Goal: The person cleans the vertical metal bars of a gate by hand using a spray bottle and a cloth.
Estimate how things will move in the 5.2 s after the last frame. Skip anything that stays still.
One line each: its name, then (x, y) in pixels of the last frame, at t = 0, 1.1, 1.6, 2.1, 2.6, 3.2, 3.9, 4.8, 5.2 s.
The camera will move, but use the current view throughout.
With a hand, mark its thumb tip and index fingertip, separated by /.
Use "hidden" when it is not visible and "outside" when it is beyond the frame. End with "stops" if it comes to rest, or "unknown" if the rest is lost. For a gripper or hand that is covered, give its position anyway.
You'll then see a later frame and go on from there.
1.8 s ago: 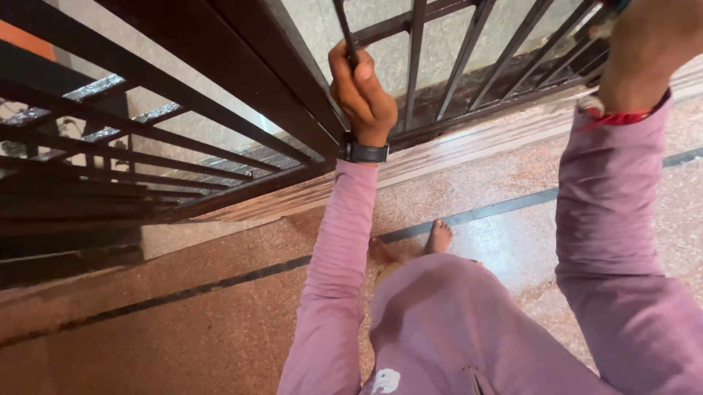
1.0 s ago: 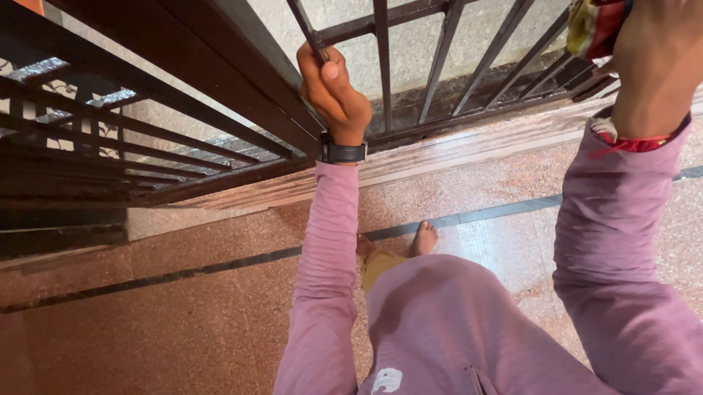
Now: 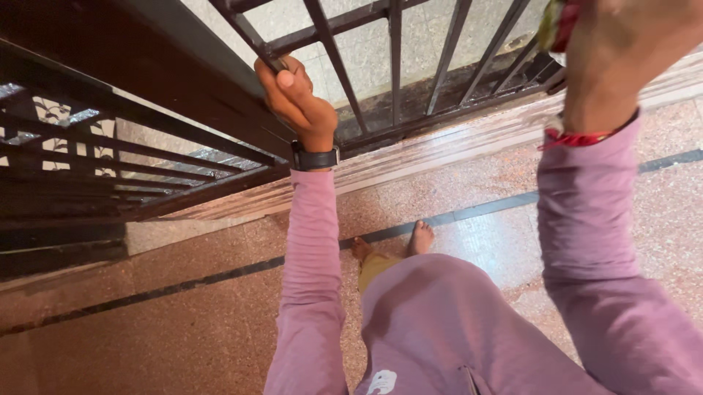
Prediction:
clear spray bottle with white and green trigger: hidden hidden (494, 89) (335, 223) (316, 242) (299, 242) (289, 237) (301, 249) (279, 250)
multicolored cloth: (558, 24) hidden (500, 142) (446, 173) (469, 76) (492, 68) (446, 130) (388, 157) (383, 154)
left hand: (280, 74)/(292, 59) (269, 70)/(285, 59) (400, 144)/(309, 104) (346, 210)/(328, 180) (322, 224)/(315, 213) (297, 222)/(293, 220) (291, 219)/(284, 213) (301, 230)/(293, 222) (267, 227)/(262, 234)

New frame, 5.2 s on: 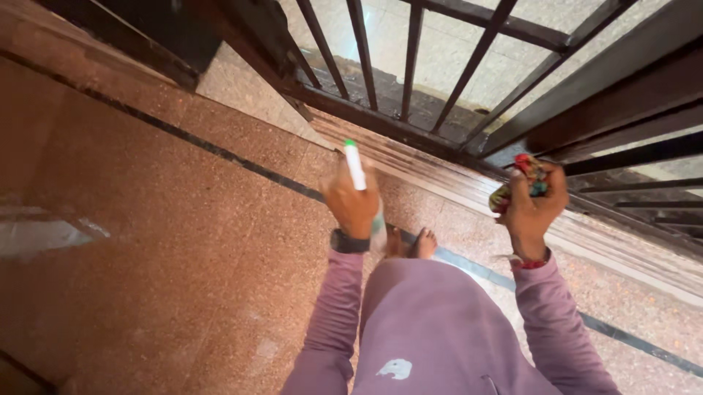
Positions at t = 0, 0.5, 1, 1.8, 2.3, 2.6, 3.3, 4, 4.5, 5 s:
clear spray bottle with white and green trigger: (362, 187) (416, 184) (416, 186) (450, 102) (476, 94) stops
multicolored cloth: (521, 181) (509, 174) (470, 185) (612, 114) (569, 119) (701, 79) (524, 145) (507, 146) (579, 136) (687, 119)
left hand: (369, 160)/(358, 162) (425, 172)/(415, 166) (430, 172)/(423, 155) (479, 94)/(481, 59) (497, 89)/(512, 60) (495, 85)/(519, 56) (499, 88)/(523, 52) (500, 87)/(523, 52) (497, 86)/(515, 55) (500, 87)/(518, 56)
right hand: (519, 171)/(527, 168) (504, 164)/(510, 162) (482, 179)/(478, 165) (613, 100)/(638, 79) (563, 134)/(588, 114) (680, 72)/outside (532, 146)/(541, 143) (502, 149)/(514, 146) (580, 140)/(590, 137) outside

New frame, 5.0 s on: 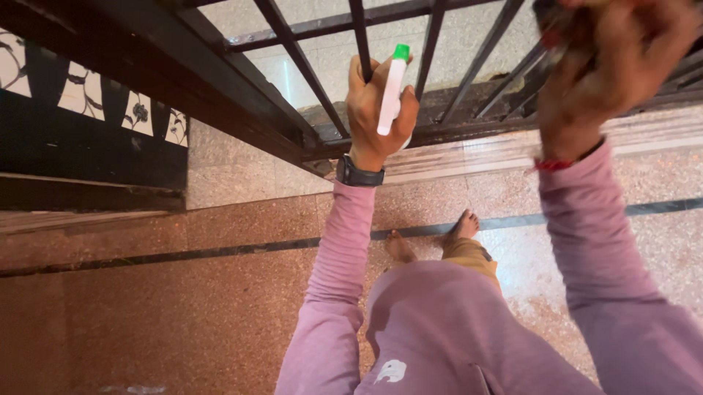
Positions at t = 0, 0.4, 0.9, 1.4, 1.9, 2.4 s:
multicolored cloth: (566, 24) (494, 104) (608, 42) (523, 66) (477, 117) (633, 27)
right hand: (586, 24)/(581, 9) (492, 112)/(505, 92) (581, 32)/(608, 16) (512, 64)/(525, 70) (478, 118)/(482, 105) outside/(624, 5)

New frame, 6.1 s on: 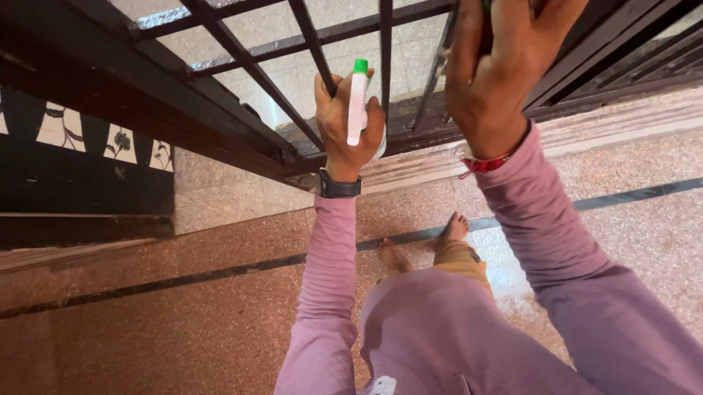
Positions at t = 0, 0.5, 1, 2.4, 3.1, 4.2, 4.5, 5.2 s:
clear spray bottle with white and green trigger: (360, 112) (356, 110) (364, 106) (363, 119) (373, 134) (354, 185) (330, 188) (327, 199)
multicolored cloth: (494, 9) (486, 39) (465, 27) (411, 50) hidden (406, 137) (371, 86) (354, 135)
left hand: (374, 95)/(366, 69) (369, 94)/(363, 68) (377, 93)/(371, 65) (379, 91)/(373, 71) (374, 118)/(377, 87) (355, 159)/(344, 113) (328, 173)/(316, 146) (340, 184)/(336, 153)
right hand: outside (449, 60)/(461, 34) (450, 36)/(468, 28) (386, 64)/(398, 58) unknown

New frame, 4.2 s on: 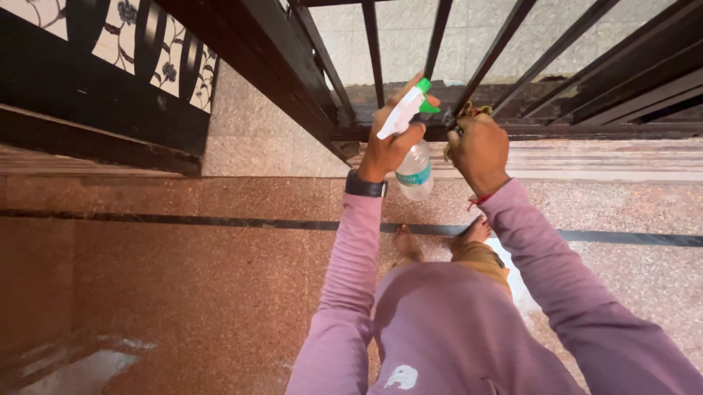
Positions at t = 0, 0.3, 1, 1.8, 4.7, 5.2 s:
clear spray bottle with white and green trigger: (411, 154) (384, 152) (390, 158) (563, 75) hidden hidden
multicolored cloth: (467, 118) (482, 40) (418, 104) (422, 149) (378, 76) (387, 115)
left hand: (418, 126)/(423, 74) (386, 136)/(382, 104) (408, 145)/(412, 111) outside (386, 87)/(369, 66) (383, 132)/(379, 105)
right hand: (451, 129)/(459, 116) (462, 71)/(468, 59) (411, 119)/(416, 115) (413, 160)/(423, 147) unknown

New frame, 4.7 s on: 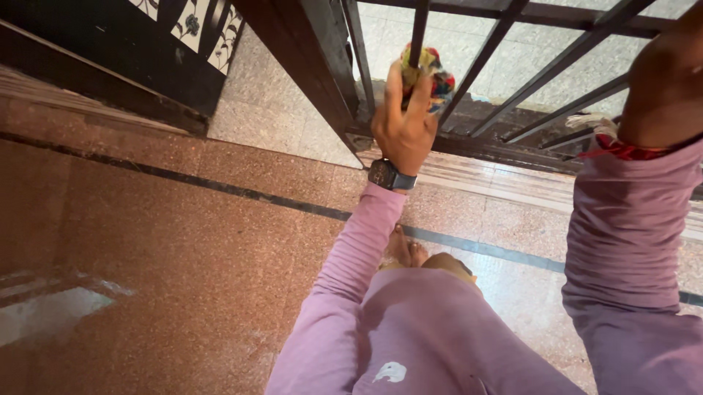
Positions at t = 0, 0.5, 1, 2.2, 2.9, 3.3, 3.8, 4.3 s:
clear spray bottle with white and green trigger: hidden hidden hidden (694, 121) outside outside outside outside
multicolored cloth: (428, 79) (421, 119) (447, 140) (445, 119) (456, 110) (449, 119) (552, 86) (479, 128)
left hand: (432, 91)/(423, 67) (413, 135)/(417, 107) (458, 145)/(434, 119) (457, 120)/(442, 102) (470, 99)/(462, 93) (459, 120)/(447, 101) (563, 80)/(563, 48) (495, 136)/(493, 118)

